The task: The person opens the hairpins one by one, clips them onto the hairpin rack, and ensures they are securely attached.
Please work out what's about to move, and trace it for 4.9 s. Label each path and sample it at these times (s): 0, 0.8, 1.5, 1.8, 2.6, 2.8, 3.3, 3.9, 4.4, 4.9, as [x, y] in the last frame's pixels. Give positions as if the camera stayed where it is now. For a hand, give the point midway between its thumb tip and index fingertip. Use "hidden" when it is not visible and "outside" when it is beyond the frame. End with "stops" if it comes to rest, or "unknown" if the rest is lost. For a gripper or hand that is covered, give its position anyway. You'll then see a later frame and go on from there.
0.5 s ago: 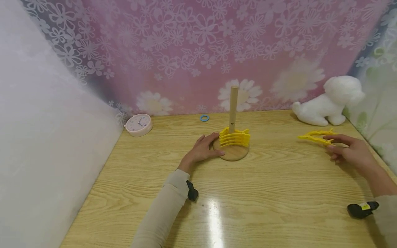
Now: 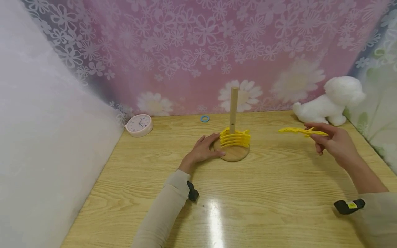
yellow hair clip: [303, 131] [259, 124] [238, 126] [234, 127] stops
right hand: [310, 130] [274, 123] [252, 123] [248, 124] [246, 126] [246, 127] [247, 129] [249, 130] [273, 128] [306, 128]

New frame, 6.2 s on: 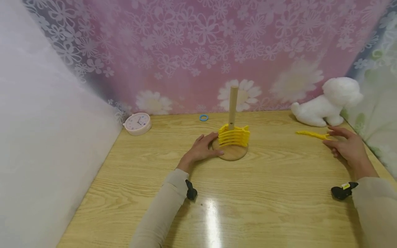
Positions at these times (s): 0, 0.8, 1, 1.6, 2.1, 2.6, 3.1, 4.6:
yellow hair clip: [313, 134] [311, 134] [304, 129] [271, 119] [254, 120] [239, 120] [233, 124] [234, 126]
right hand: [326, 134] [322, 134] [316, 130] [286, 119] [271, 118] [255, 117] [247, 121] [246, 125]

